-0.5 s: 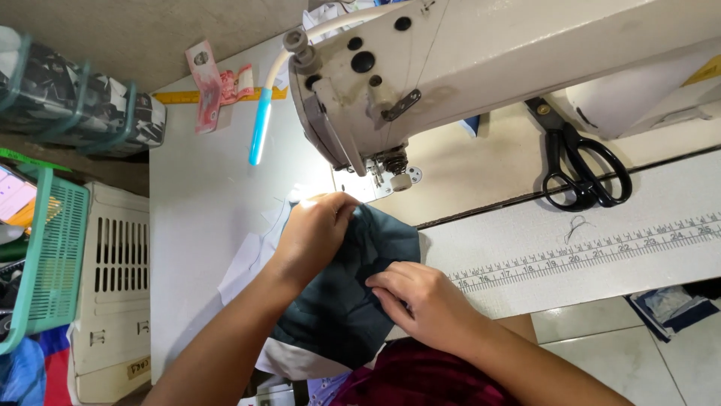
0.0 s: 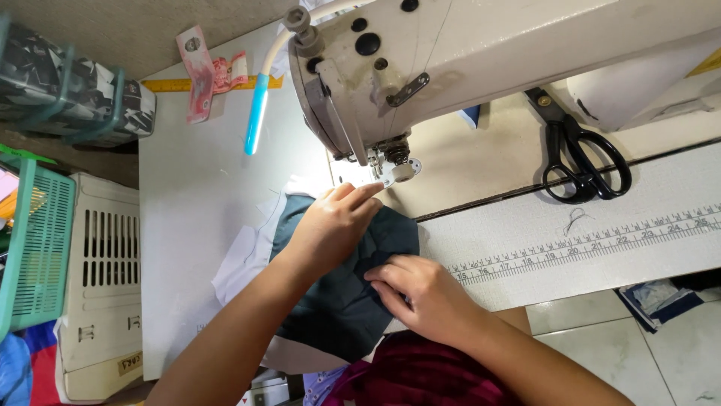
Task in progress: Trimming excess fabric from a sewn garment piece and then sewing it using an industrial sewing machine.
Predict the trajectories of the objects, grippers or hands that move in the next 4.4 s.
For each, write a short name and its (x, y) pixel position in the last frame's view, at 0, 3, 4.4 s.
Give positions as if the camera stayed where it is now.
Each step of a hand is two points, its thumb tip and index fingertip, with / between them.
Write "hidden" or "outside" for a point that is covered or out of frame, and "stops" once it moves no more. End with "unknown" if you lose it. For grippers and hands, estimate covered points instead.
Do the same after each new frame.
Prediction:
round teal and white quilted fabric piece: (327, 282) (297, 271) (305, 267)
left hand: (363, 208)/(378, 206) (291, 200)/(301, 183) (330, 220)/(321, 182)
right hand: (374, 283)/(366, 279) (381, 238)/(350, 234) (400, 266)/(389, 231)

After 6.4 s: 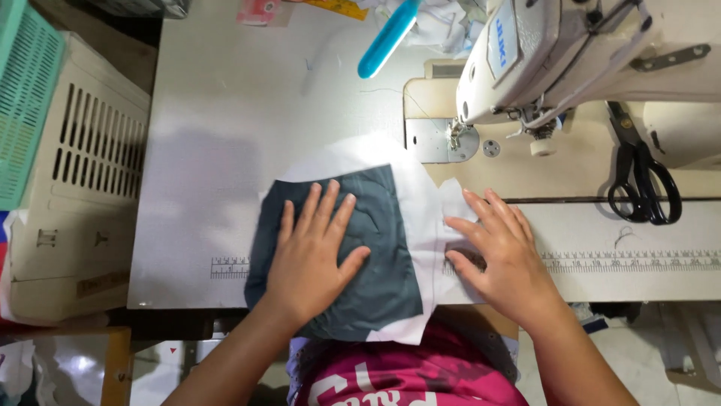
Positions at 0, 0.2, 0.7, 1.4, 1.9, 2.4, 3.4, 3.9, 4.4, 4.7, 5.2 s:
round teal and white quilted fabric piece: (355, 242) (347, 232) (360, 225) (346, 234) (336, 235) (326, 220) (345, 216) (345, 215) (345, 213) (342, 210) (338, 207)
black tailor's scissors: (635, 164) (635, 164) (635, 164) (635, 164) (635, 164) (635, 164) hidden hidden (550, 270) (429, 191) (398, 178)
left hand: (367, 249)/(351, 196) (353, 238)/(337, 187) (345, 270)/(366, 261) (291, 178)/(295, 162) (283, 166)/(290, 147) (224, 114)/(208, 75) (293, 131)/(293, 131) (293, 127)/(292, 121) (287, 132)/(281, 134) (285, 127)/(277, 133) (284, 125)/(276, 133)
right hand: (450, 253)/(448, 223) (452, 245)/(456, 239) (478, 210)/(466, 199) (466, 211)/(462, 197) (418, 242)/(409, 225) (418, 243)/(408, 227) unknown

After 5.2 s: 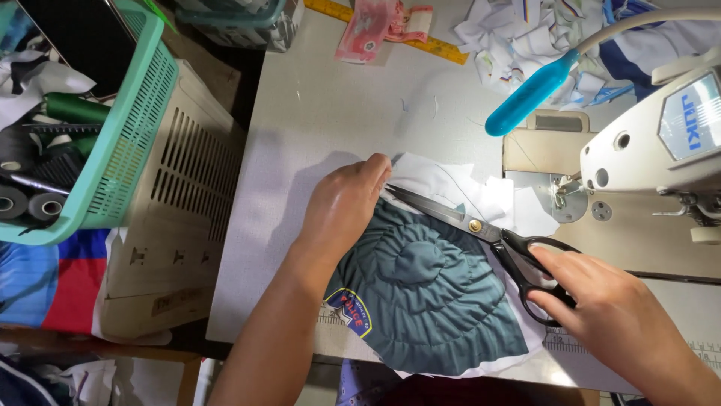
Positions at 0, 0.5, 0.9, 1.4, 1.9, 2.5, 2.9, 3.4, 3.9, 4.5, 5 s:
round teal and white quilted fabric piece: (434, 266) (437, 259) (437, 258) (432, 256) (374, 184) (376, 190) (377, 191) stops
black tailor's scissors: (498, 239) (506, 235) (497, 227) (499, 227) (579, 251) (578, 319) (555, 318) (541, 313) (545, 316) (554, 320) (627, 305)
left hand: (384, 174)/(375, 182) (383, 169)/(377, 176) (381, 168)/(374, 175) (377, 160)/(374, 167) (316, 52)/(318, 53) (409, 257)/(407, 255) (394, 249)/(396, 249) (392, 253)/(397, 255) (392, 255)/(397, 256) (383, 262)/(391, 267) outside
right hand: (537, 298)/(538, 248) (540, 299)/(546, 246) (532, 283)/(532, 239) (533, 283)/(534, 243) (591, 319)/(601, 277) (608, 377)/(606, 331) (587, 374)/(591, 328) (582, 368)/(578, 324) (585, 374)/(584, 326) (609, 385)/(600, 335) unknown

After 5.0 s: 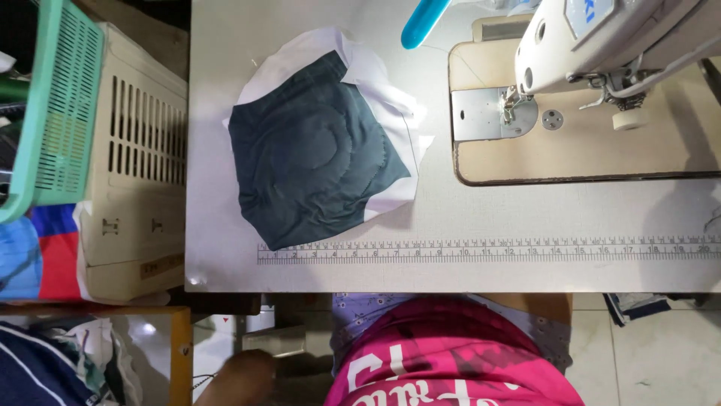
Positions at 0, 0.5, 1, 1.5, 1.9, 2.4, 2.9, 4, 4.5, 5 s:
round teal and white quilted fabric piece: (324, 139) (333, 149) (363, 179) (366, 185) (358, 194) (353, 203) (363, 264) (406, 227) (435, 234) (440, 232)
black tailor's scissors: (562, 210) (639, 176) outside stops
left hand: (312, 373)/(305, 376) (370, 270)/(368, 229) (369, 100)/(367, 47) (421, 182)/(429, 142) (392, 250)/(408, 197) (373, 295)/(393, 240) (293, 226)/(315, 199) (407, 132)/(400, 113) (493, 89)/(505, 76) (439, 54)/(433, 63)

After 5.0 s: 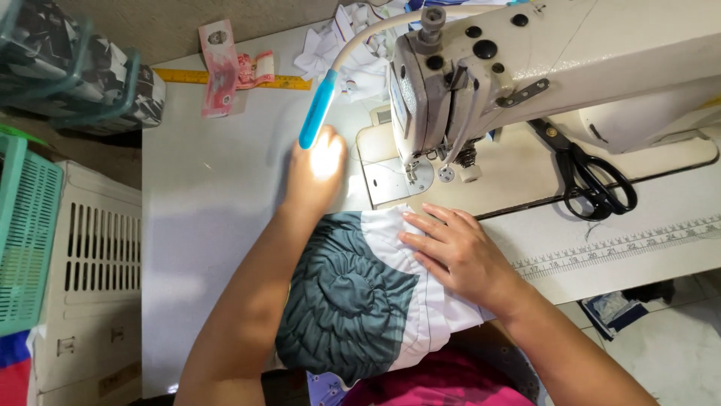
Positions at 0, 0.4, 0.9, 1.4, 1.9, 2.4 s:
round teal and white quilted fabric piece: (377, 290) (378, 290) (381, 287) (383, 272) (376, 260) (374, 256)
left hand: (341, 147)/(338, 153) (379, 232)/(380, 213) (395, 263)/(393, 214) (395, 247)/(399, 193) (392, 237)/(397, 184) (389, 230)/(396, 181)
right hand: (415, 254)/(400, 238) (424, 247)/(411, 230) (421, 245)/(408, 214) (430, 234)/(421, 201) (430, 224)/(419, 193) (430, 221)/(418, 190)

